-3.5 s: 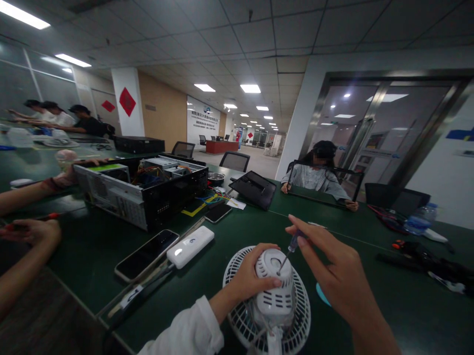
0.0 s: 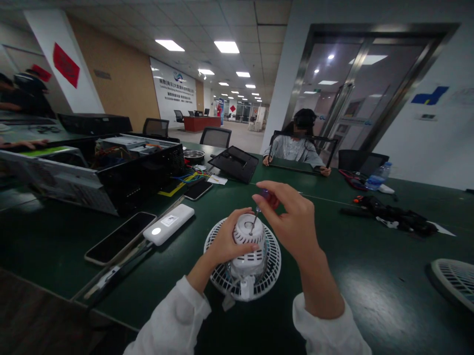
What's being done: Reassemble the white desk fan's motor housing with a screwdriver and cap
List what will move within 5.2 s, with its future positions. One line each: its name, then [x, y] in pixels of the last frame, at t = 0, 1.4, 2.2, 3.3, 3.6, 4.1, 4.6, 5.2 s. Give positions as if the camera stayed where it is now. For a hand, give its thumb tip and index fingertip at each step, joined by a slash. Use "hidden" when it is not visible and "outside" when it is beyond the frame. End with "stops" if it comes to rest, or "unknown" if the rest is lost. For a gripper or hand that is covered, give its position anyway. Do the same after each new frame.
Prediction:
right hand: [258, 196]/[255, 185] [257, 195]/[254, 188] [256, 198]/[250, 174] [261, 197]/[253, 176] [259, 197]/[252, 180] [259, 198]/[253, 181] [257, 199]/[254, 183] [262, 198]/[254, 175]

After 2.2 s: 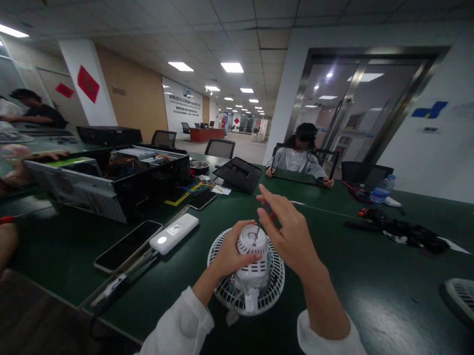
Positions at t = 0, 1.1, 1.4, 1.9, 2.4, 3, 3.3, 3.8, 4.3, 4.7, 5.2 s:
right hand: [260, 210]/[255, 187] [265, 209]/[258, 189] [263, 209]/[256, 193] [263, 210]/[257, 194] [261, 211]/[258, 195] [265, 210]/[258, 189] [267, 210]/[260, 193] [265, 213]/[256, 193] [261, 211]/[255, 196] [262, 214]/[258, 192] [261, 210]/[258, 197]

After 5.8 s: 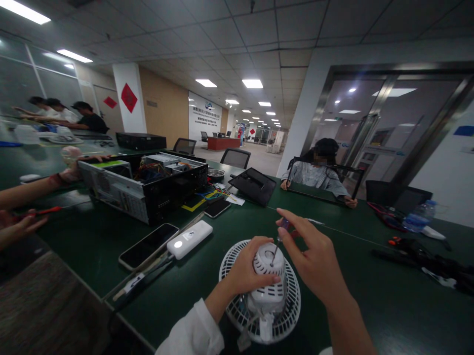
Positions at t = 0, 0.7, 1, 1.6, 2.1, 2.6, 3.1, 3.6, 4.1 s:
small purple-handled screwdriver: [280, 237] [283, 242] [285, 241] [286, 241] [299, 236] [301, 246] [302, 252] [302, 252] hidden
round light blue cap: hidden hidden [317, 286] [317, 286] [317, 286] [317, 286] [320, 286] [307, 247] [270, 257]
left hand: [281, 282]/[273, 242] [282, 282]/[274, 241] [282, 283]/[273, 242] [282, 281]/[274, 243] [281, 280]/[274, 243] [281, 279]/[274, 243] [281, 280]/[273, 243] [281, 281]/[268, 236] [281, 279]/[261, 228]
right hand: [282, 229]/[276, 212] [282, 228]/[277, 218] [285, 229]/[280, 215] [282, 229]/[281, 222] [297, 223]/[300, 214] [300, 243]/[304, 246] [314, 272]/[317, 272] [310, 245]/[307, 243] [271, 251]/[261, 250]

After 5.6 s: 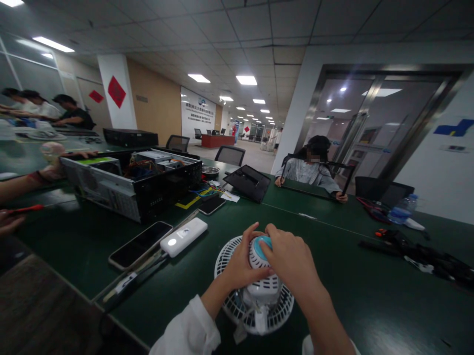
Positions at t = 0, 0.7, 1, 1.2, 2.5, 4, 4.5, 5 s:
right hand: [264, 239]/[265, 238] [273, 245]/[259, 239] [267, 246]/[264, 243] [262, 235]/[266, 246] [271, 244]/[259, 241] [270, 247]/[255, 245] [262, 241]/[259, 240] [273, 239]/[260, 239]

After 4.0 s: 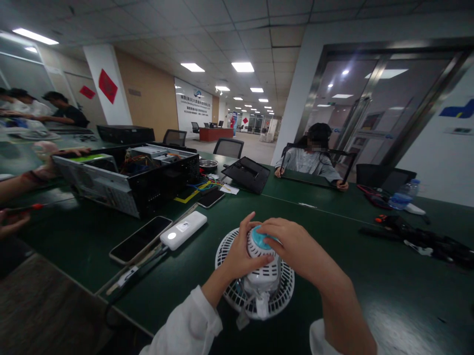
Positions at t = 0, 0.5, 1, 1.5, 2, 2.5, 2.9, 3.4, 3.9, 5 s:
right hand: [268, 237]/[253, 236] [260, 231]/[257, 230] [271, 228]/[259, 229] [269, 239]/[258, 238] [263, 228]/[261, 225] [272, 237]/[257, 233] [267, 232]/[263, 230] [266, 229]/[258, 228] [261, 230]/[263, 232] [266, 226]/[265, 223]

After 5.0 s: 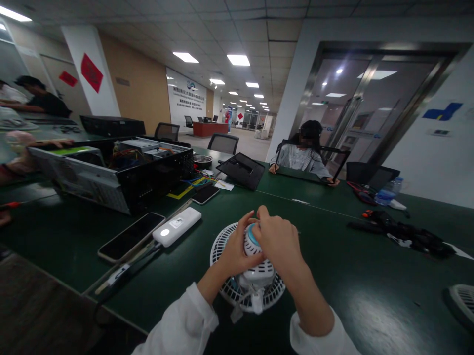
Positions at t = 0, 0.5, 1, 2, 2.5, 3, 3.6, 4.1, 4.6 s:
right hand: [261, 222]/[260, 219] [265, 240]/[254, 237] [256, 229]/[258, 231] [262, 231]/[261, 233] [266, 227]/[257, 227] [263, 232]/[260, 233] [269, 232]/[257, 228] [259, 226]/[259, 226] [269, 235]/[253, 232]

